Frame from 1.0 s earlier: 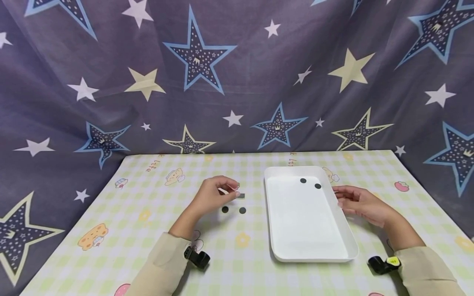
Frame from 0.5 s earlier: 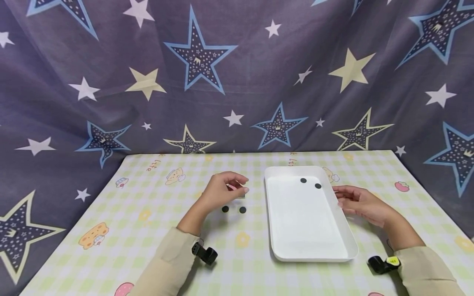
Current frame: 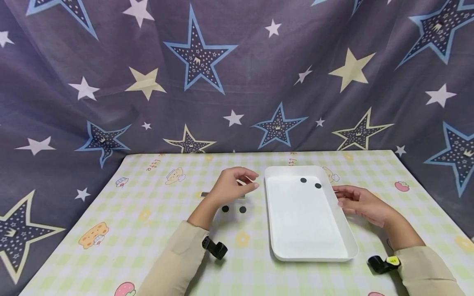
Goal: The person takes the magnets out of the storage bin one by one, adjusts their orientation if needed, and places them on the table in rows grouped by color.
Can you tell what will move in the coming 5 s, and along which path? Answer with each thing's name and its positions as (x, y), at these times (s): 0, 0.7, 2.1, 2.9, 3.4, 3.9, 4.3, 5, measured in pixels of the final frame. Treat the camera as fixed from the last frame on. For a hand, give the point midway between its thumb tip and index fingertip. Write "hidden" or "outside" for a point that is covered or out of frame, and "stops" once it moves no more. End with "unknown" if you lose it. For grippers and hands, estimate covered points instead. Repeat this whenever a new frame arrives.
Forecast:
left hand: (252, 181) (268, 177) (291, 168) (297, 173) (297, 177) (298, 181) (298, 184) (299, 186)

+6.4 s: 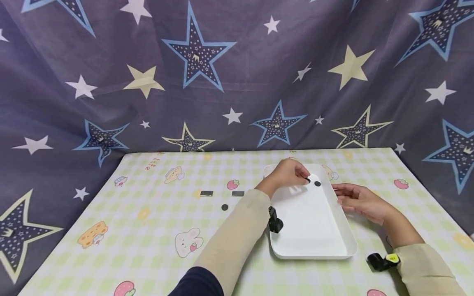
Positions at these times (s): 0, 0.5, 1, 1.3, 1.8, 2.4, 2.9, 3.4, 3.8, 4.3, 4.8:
round black magnet: (307, 180) (302, 175) (295, 174) (288, 173) (279, 174) (268, 176) (258, 178) (247, 181) (239, 185) (227, 191) (220, 194)
left hand: (301, 179) (296, 175) (289, 173) (283, 173) (273, 174) (263, 177) (254, 179) (243, 182) (234, 186) (223, 191) (216, 195)

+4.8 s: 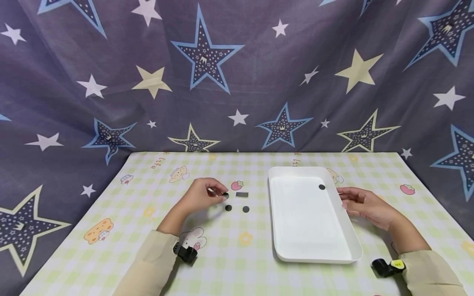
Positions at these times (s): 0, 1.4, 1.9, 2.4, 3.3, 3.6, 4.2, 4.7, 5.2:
round black magnet: (225, 195) (213, 205) stops
left hand: (221, 195) (210, 205) (209, 205) (210, 201) (217, 195) (220, 194) (233, 194) (244, 191) (258, 189)

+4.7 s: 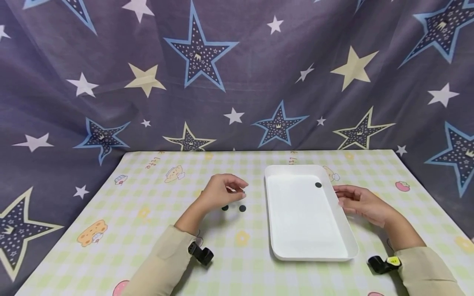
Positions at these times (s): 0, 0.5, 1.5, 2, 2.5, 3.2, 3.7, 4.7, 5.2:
left hand: (241, 190) (255, 188) (282, 179) (294, 177) (306, 179) (312, 180) (312, 183) stops

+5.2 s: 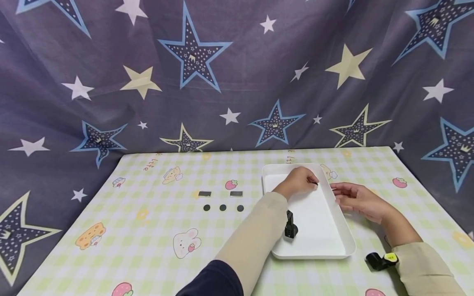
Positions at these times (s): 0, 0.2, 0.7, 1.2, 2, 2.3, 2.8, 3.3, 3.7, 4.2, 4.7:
round black magnet: (315, 183) (315, 183) (311, 178) (312, 172) (303, 172) (299, 173) (290, 174) (282, 177) (271, 178) (257, 178) (245, 182)
left hand: (310, 184) (309, 184) (307, 178) (307, 172) (299, 173) (295, 174) (286, 175) (278, 178) (268, 179) (254, 179) (241, 183)

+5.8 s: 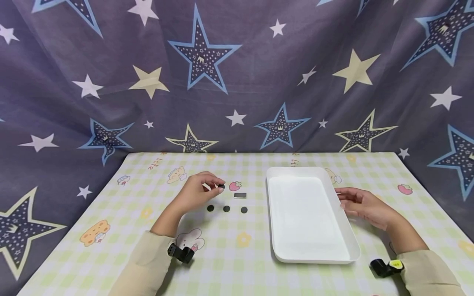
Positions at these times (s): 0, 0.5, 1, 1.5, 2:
round black magnet: (221, 186) (213, 190) (204, 197) (198, 203) (195, 207)
left hand: (219, 187) (211, 191) (201, 198) (193, 205) (192, 207)

